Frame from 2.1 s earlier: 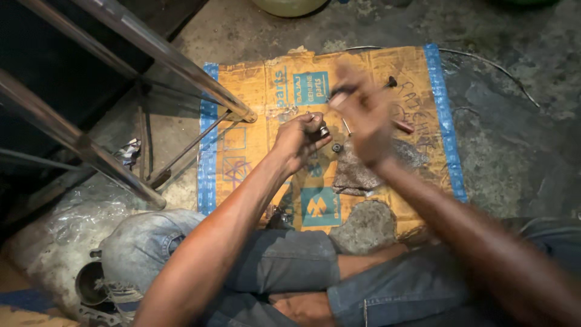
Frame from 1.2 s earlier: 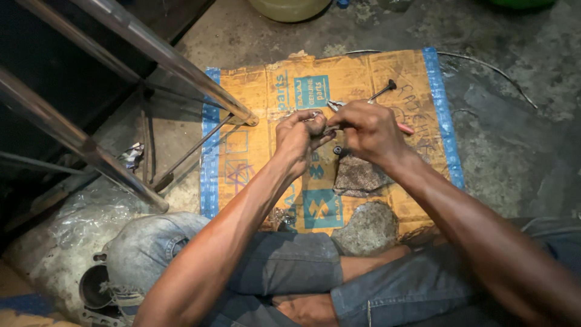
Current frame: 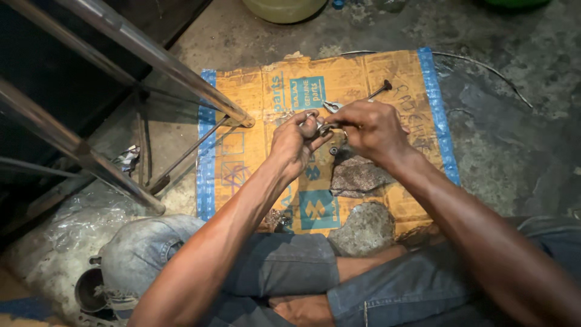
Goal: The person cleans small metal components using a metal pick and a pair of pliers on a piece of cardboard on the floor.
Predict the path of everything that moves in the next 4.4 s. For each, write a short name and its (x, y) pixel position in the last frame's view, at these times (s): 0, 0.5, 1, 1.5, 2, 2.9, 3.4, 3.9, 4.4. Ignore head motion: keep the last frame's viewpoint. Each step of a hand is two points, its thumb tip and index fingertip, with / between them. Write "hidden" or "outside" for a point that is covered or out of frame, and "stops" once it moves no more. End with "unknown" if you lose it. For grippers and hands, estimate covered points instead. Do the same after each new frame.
small cylindrical metal part: (321, 129) (318, 125) (318, 122) (327, 114) (331, 125) (329, 137) (323, 132) (315, 128) (336, 135)
thin metal pick: (332, 124) (329, 114) (329, 107) hidden hidden hidden hidden (349, 112) (329, 122)
left hand: (313, 123)/(316, 113) (308, 113)/(316, 111) (308, 113)/(317, 108) (317, 107)/(331, 119) (317, 112)/(332, 137) (325, 127)/(321, 148) (328, 128)/(316, 152) (315, 106)/(312, 137) (332, 124)/(343, 132)
right hand: (346, 123)/(327, 122) (346, 115)/(335, 109) (334, 111)/(333, 103) (341, 106)/(333, 108) (342, 113)/(336, 117) (351, 132)/(325, 129) (349, 151)/(326, 141) (350, 114)/(347, 107) (344, 117)/(330, 112)

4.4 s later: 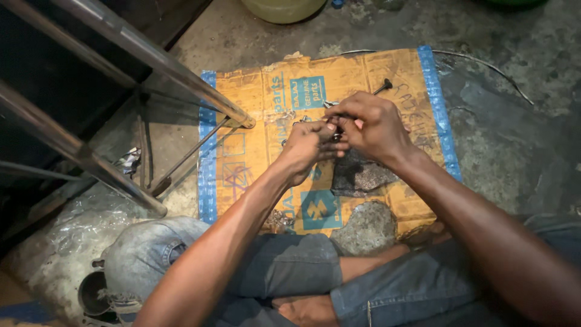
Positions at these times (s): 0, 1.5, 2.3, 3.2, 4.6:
small cylindrical metal part: (337, 134) (334, 134) (332, 135) (308, 131) hidden
thin metal pick: (330, 121) (331, 118) hidden (359, 101) (359, 149)
left hand: (333, 123)/(344, 131) (330, 122)/(342, 130) (331, 125)/(340, 132) (304, 123)/(309, 122) (297, 132)/(302, 117)
right hand: (345, 116)/(331, 111) (354, 112)/(334, 110) (357, 111)/(336, 112) (372, 97)/(361, 93) (367, 155)/(353, 148)

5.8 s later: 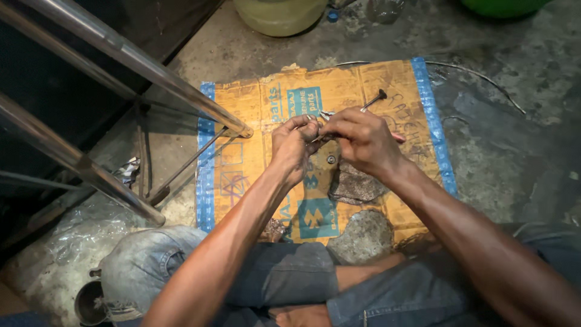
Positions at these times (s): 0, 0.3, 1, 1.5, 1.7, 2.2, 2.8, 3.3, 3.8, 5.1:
thin metal pick: (320, 138) (331, 130) (334, 122) (336, 116) (329, 123) (329, 130) (329, 120) (324, 128) hidden (334, 132)
right hand: (344, 130)/(326, 127) (346, 125)/(330, 126) (347, 132)/(328, 132) (342, 120)/(338, 111) (334, 122)/(329, 114) (347, 122)/(330, 121) (331, 121)/(330, 114) (334, 130)/(323, 125) (336, 135)/(321, 130) (332, 132)/(327, 129)

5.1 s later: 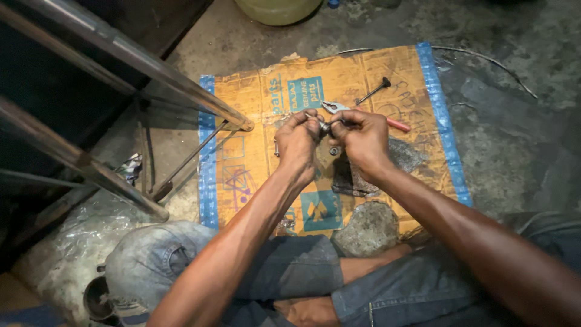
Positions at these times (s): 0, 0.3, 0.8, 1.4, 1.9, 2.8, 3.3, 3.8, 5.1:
small dark cylindrical metal part: (324, 128) (318, 131) (315, 132) (318, 125) (314, 122) (316, 121) (317, 130) (320, 128) (323, 131)
thin metal pick: (334, 123) hidden hidden hidden (329, 110) (336, 105) (332, 115) (329, 123) (330, 123)
left hand: (313, 120)/(314, 113) (310, 124)/(311, 116) (310, 121)/(311, 114) (306, 120)/(310, 106) (303, 119)/(305, 103) (304, 108)/(318, 108) (313, 118)/(316, 116) stops
right hand: (332, 123)/(327, 119) (342, 125)/(322, 125) (338, 128)/(323, 126) (326, 121)/(323, 115) (328, 119)/(324, 105) (335, 117)/(332, 100) (339, 122)/(321, 121) (338, 121)/(325, 118) (339, 121)/(327, 113)

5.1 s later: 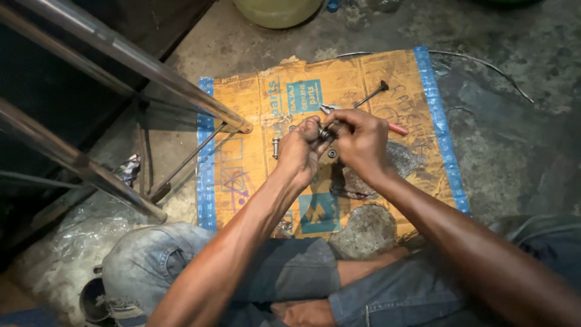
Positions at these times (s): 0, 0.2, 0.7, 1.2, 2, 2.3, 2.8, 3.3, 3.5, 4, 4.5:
small dark cylindrical metal part: (323, 134) (322, 127) (314, 124) (327, 125) (322, 127) (323, 125) (321, 124) (326, 124) (326, 125) (318, 120) (314, 124)
thin metal pick: (330, 125) (335, 112) hidden hidden hidden hidden hidden hidden hidden hidden hidden
left hand: (312, 120)/(317, 118) (308, 114)/(315, 114) (303, 110)/(322, 111) (313, 111)/(330, 126) (307, 114)/(325, 137) (312, 119)/(328, 134) (316, 120)/(325, 130) (320, 119)/(328, 131) (318, 119)/(329, 131) (307, 114)/(326, 120) (305, 109)/(311, 134)
right hand: (339, 123)/(327, 116) (336, 112)/(332, 104) (326, 114)/(325, 112) (333, 110)/(329, 113) (337, 122)/(324, 141) (339, 123)/(326, 138) (339, 120)/(328, 132) (340, 118)/(329, 135) (338, 116)/(328, 136) (325, 121)/(320, 141) (334, 112)/(324, 131)

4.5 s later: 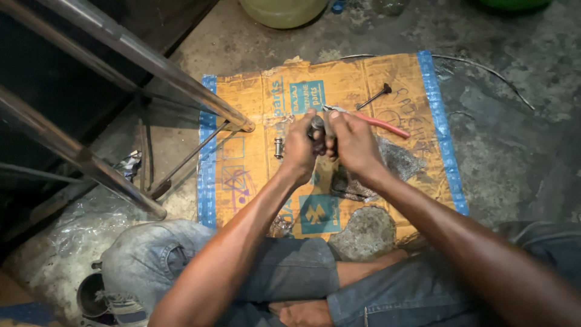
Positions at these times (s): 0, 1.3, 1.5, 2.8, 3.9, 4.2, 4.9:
small dark cylindrical metal part: (318, 124) (317, 132) (313, 130) (316, 132) (325, 138) (324, 139) (316, 133)
left hand: (309, 108)/(314, 134) (312, 116)/(327, 130) (311, 117)/(324, 132) (314, 111)/(326, 131) (320, 119)/(333, 130) (319, 120)/(333, 133) (318, 118)/(329, 128)
right hand: (338, 111)/(328, 130) (325, 122)/(318, 137) (322, 123)/(322, 140) (325, 121)/(325, 138) (329, 117)/(327, 125) (327, 120)/(325, 129) (322, 120)/(319, 128)

